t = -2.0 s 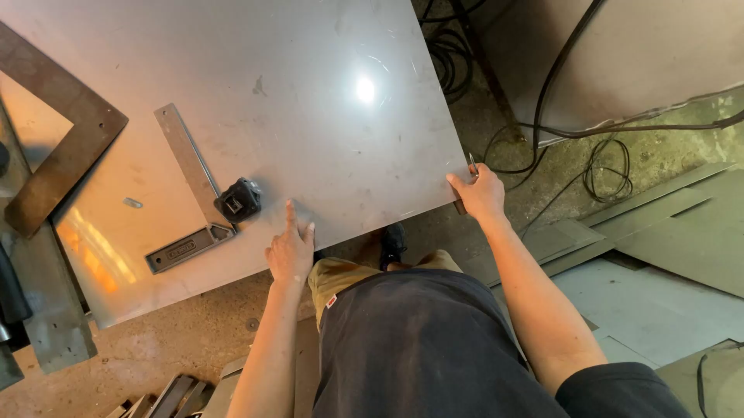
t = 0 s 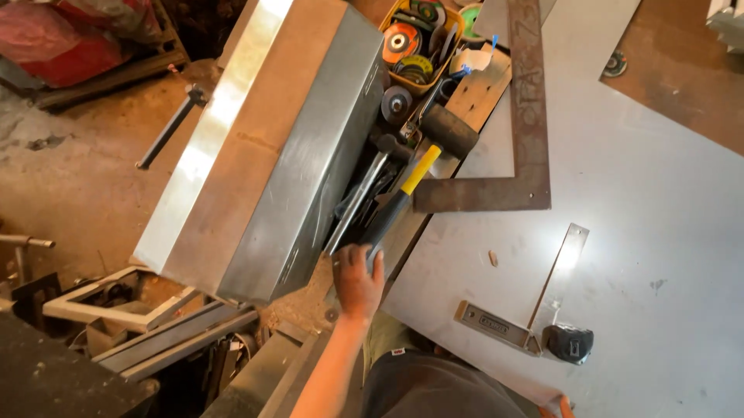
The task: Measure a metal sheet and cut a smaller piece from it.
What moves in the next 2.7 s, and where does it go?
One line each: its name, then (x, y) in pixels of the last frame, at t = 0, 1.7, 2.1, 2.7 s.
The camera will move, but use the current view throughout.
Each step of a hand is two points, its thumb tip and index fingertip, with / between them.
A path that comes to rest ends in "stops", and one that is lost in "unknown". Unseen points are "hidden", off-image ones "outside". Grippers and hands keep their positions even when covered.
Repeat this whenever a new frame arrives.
rubber mallet with yellow and black handle: (418, 173) (486, 199) (472, 188) (469, 202)
left hand: (380, 253)/(369, 247) (473, 233)/(461, 225) (463, 224)/(450, 216) (436, 225)/(418, 205)

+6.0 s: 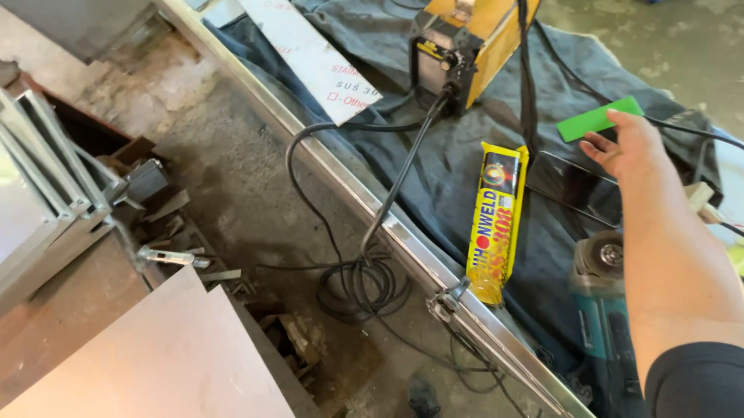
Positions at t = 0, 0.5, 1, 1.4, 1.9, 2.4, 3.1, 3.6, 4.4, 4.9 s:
green strip with pale backing: (599, 120) (497, 252) outside outside outside outside outside outside outside outside

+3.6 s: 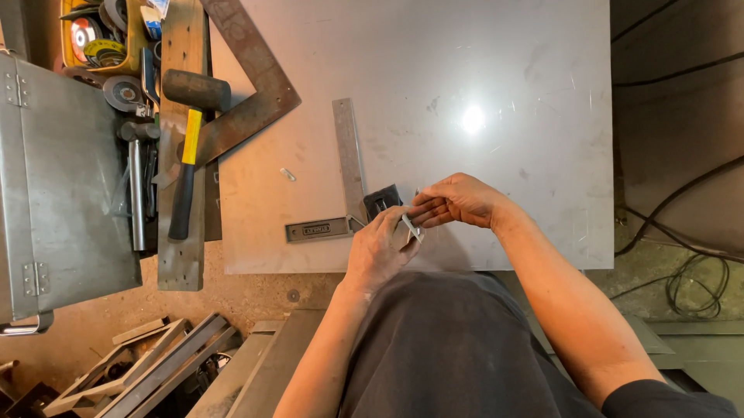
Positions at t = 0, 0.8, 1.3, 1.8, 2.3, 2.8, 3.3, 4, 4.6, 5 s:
green strip with pale backing: (410, 226) (410, 222) (404, 219) (419, 232) (415, 231) (416, 228) (415, 225) (433, 213) (420, 212) (410, 217)
left hand: (419, 237)/(406, 207) (427, 237)/(410, 201) (422, 232)/(404, 203) (428, 242)/(420, 206) (422, 249)/(417, 208) (421, 246)/(418, 207) (422, 243)/(417, 205) (423, 239)/(420, 194) (419, 242)/(416, 190) (418, 242)/(409, 190)
right hand: (426, 187)/(415, 203) (417, 215)/(413, 212) (432, 202)/(424, 204) (453, 246)/(425, 245) (448, 255)/(416, 247) (448, 249)/(414, 243) (444, 247)/(416, 243) (449, 238)/(419, 233) (443, 231)/(420, 230) (441, 224)/(417, 221)

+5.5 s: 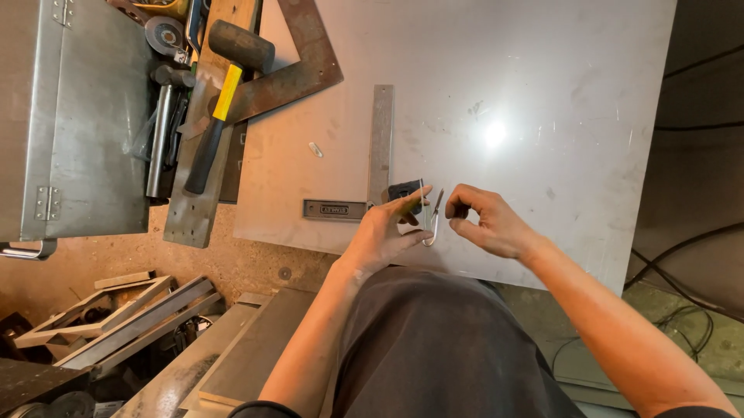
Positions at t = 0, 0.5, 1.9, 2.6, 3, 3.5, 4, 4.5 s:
green strip with pale backing: (422, 204) (425, 200) (472, 184) (483, 164) (483, 151) (480, 150) (468, 146) (470, 145)
left hand: (429, 236)/(429, 181) (431, 246)/(437, 187) (429, 232)/(438, 206) (444, 221)/(452, 202) (444, 218)/(451, 192) (446, 216)/(451, 190) (442, 212)/(445, 189) (447, 213)/(444, 185)
right hand: (451, 217)/(450, 210) (453, 241)/(445, 235) (436, 247)/(435, 224) (439, 234)/(448, 209) (445, 229)/(447, 201) stops

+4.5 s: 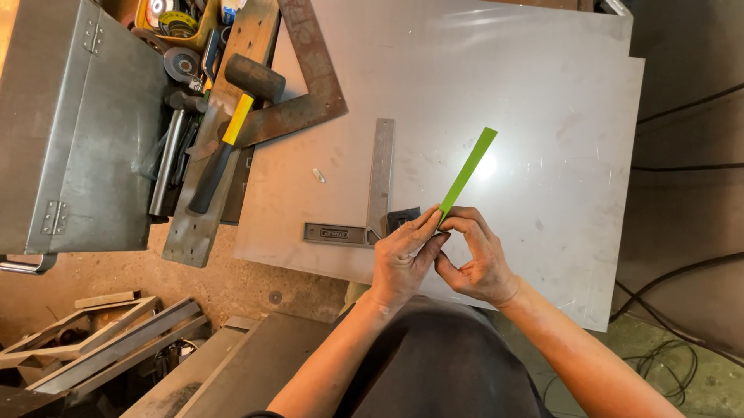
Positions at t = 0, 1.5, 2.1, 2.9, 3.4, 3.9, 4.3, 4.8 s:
green strip with pale backing: (467, 174) (415, 190) (421, 179) (428, 187) (429, 189) (433, 190) (443, 195) (432, 195)
left hand: (444, 236)/(443, 210) (420, 229)/(417, 211) (419, 237)/(418, 213) (428, 244)/(424, 215) (429, 245)/(426, 216) (426, 245)/(425, 215) (429, 249)/(429, 217) (424, 248)/(422, 216)
right hand: (439, 250)/(443, 224) outside (439, 274)/(435, 242) (434, 246)/(440, 243) (434, 249)/(438, 243) (479, 196)/(447, 212) (476, 193)/(446, 212) (478, 200)/(445, 212)

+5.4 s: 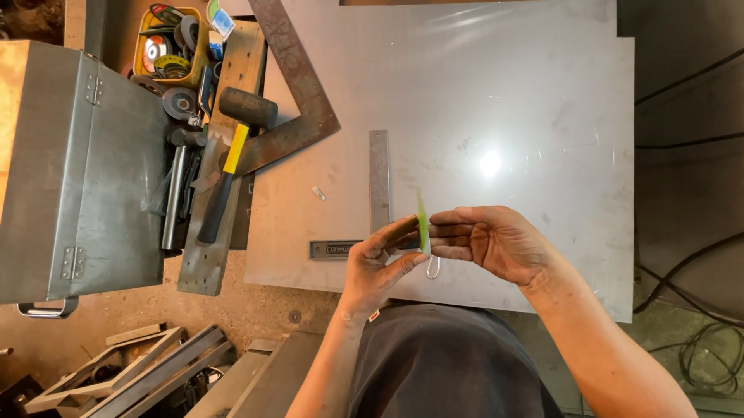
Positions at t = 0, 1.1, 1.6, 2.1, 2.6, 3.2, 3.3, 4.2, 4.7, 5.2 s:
green strip with pale backing: (423, 224) (453, 257) (430, 252) (427, 251) (427, 246) (415, 238) (385, 250) (198, 243) (210, 258) (206, 273)
left hand: (423, 257)/(416, 217) (440, 262)/(431, 224) (440, 262)/(428, 222) (438, 262)/(428, 223) (434, 264)/(423, 224) (413, 270)/(390, 233) (392, 275)/(368, 237) (209, 256)/(204, 236) (225, 266)/(217, 250) (214, 288)/(204, 275)
right hand: (463, 208)/(437, 219) (453, 217)/(442, 227) (467, 205)/(445, 225) (474, 203)/(450, 223) (471, 206)/(446, 224) (420, 248)/(418, 253) (397, 248)/(401, 259) (267, 224)/(276, 229) (279, 221)/(287, 223) (277, 230)/(289, 230)

